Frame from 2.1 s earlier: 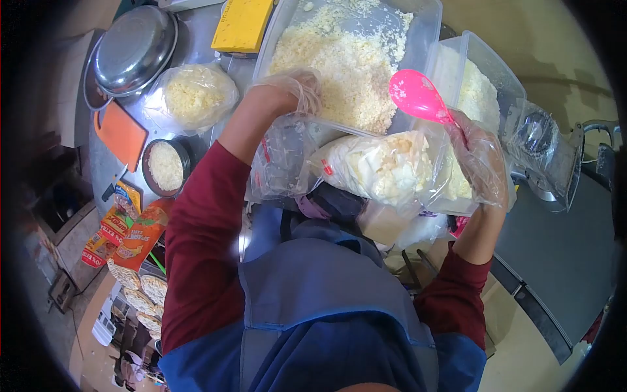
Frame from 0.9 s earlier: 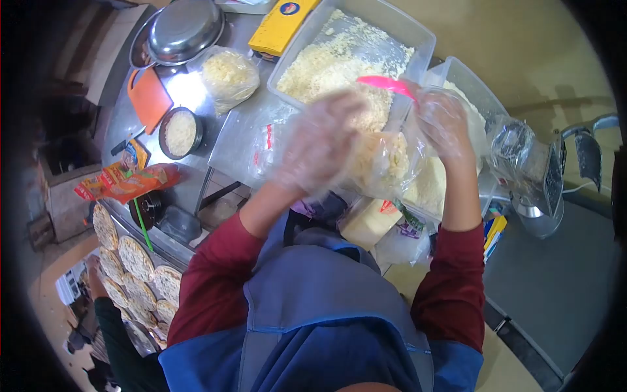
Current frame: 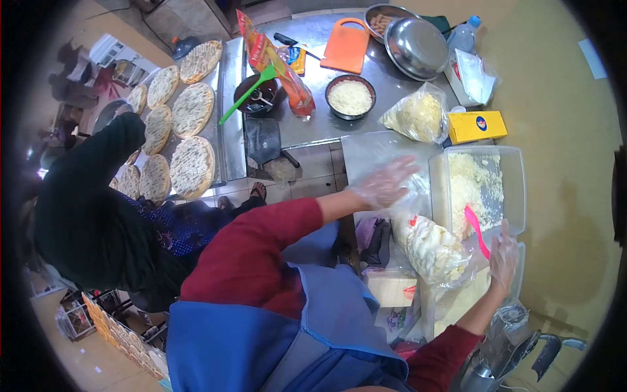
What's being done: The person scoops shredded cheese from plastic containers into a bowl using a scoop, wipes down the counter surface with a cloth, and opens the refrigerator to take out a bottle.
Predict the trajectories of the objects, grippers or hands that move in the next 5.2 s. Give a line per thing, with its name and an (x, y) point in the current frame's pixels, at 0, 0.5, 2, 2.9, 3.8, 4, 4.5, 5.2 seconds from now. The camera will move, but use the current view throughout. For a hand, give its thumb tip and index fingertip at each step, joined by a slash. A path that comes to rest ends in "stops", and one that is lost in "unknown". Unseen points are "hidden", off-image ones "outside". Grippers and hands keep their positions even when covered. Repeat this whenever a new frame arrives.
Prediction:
purple and gray cloth: (373, 242) (373, 242) (373, 242) (373, 242) (373, 242) (373, 242) (373, 242) (380, 229)
empty clear zip bag with red strip: (404, 194) (404, 194) (404, 194) (404, 194) (404, 194) (404, 194) (404, 194) (396, 184)
wrapped block of cheese: (392, 289) (392, 289) (392, 289) (397, 295) (405, 284) stops
large black-handled knife: hidden hidden hidden hidden (412, 325) (413, 319) (413, 310) (409, 317)
left hand: (404, 189)/(413, 169) (287, 212)/(284, 213) (286, 225)/(288, 222) (381, 306)/(409, 285) (384, 298)/(401, 275) (342, 275)/(346, 250) (352, 265)/(353, 241) (367, 188)/(358, 168)
right hand: (498, 239)/(505, 223) (339, 252)/(338, 236) (404, 345)/(422, 340) (457, 313)/(465, 313) (397, 342)/(410, 332) (393, 346)/(407, 335) (395, 331)/(410, 322) (368, 249)/(376, 227)

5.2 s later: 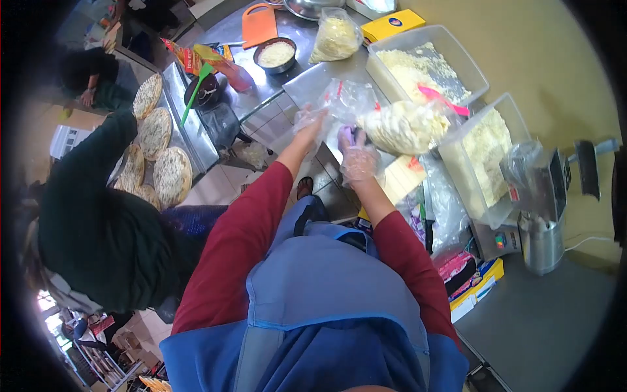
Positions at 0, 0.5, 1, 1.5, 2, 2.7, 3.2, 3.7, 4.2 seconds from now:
purple and gray cloth: (351, 138) (349, 126) (314, 83) (283, 87) (353, 91) (342, 76) (350, 99) (327, 163) (452, 257)
empty clear zip bag with red strip: (347, 100) (305, 98) (258, 136) (261, 137) (268, 133) (265, 128) (306, 82) (345, 94) (345, 94)
left hand: (323, 113)/(308, 103) (288, 98)/(290, 97) (235, 137)/(239, 134) (239, 138)/(241, 134) (247, 130)/(250, 126) (244, 126)/(248, 121) (280, 80)/(282, 78) (322, 82)/(317, 71) (299, 110)/(283, 91)
right hand: (348, 158)/(344, 135) (357, 116)/(354, 102) (316, 88)/(318, 75) (283, 87)/(286, 88) (348, 63)/(355, 63) (341, 76)/(343, 72) (349, 108)/(351, 100) (341, 164)/(341, 157) (465, 258)/(468, 249)

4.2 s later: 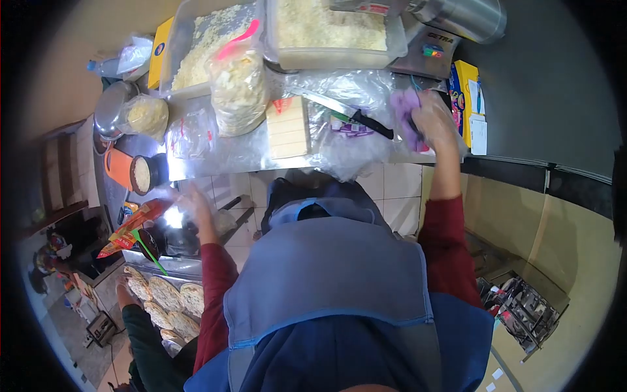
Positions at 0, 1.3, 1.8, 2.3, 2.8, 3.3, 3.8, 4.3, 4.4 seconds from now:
purple and gray cloth: (409, 116) (365, 99) (343, 109) stops
upper refrigerator door: hidden hidden (583, 188) (583, 188) (583, 188) (596, 184) (597, 185) (608, 262) (606, 264)
left hand: (190, 182)/(170, 187) (252, 102)/(245, 88) (334, 93)/(343, 92) (453, 172)/(455, 167) (522, 218)/(528, 207) (531, 202)/(533, 195) (522, 161)/(525, 153) (525, 134)/(528, 128) (533, 138)/(536, 133)
right hand: (414, 108)/(409, 97) (383, 121)/(386, 94) (451, 173)/(461, 159) (495, 224)/(502, 213) (565, 197)/(568, 194) (564, 171)/(570, 159) (566, 190)/(566, 182) (577, 289)/(585, 297) (575, 293)/(581, 307)

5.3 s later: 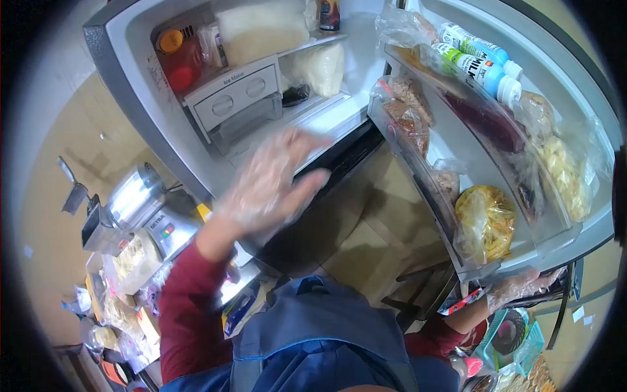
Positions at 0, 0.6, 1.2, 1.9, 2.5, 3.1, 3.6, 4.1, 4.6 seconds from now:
upper refrigerator door: (500, 147) (496, 142) (499, 123) (478, 133) stops
brown drink bottle with yellow cap: (330, 14) outside (336, 2) (347, 98) (289, 184) (251, 246) (249, 210) (263, 218) (233, 225)
left hand: (318, 172)/(323, 137) (352, 27)/(340, 25) (355, 15)/outside (372, 152)/(356, 87) (260, 297)/(235, 276) (221, 256)/(212, 234) (218, 198)/(211, 194) (225, 217)/(208, 209) (201, 220)/(180, 202)
right hand: (541, 270)/(562, 263) (540, 262)/(554, 259) (541, 257)/(555, 256) (465, 284)/(509, 255) (277, 298)/(249, 269) (254, 286)/(232, 250) (244, 235)/(240, 206) (258, 252)/(248, 208) (239, 257)/(228, 211)

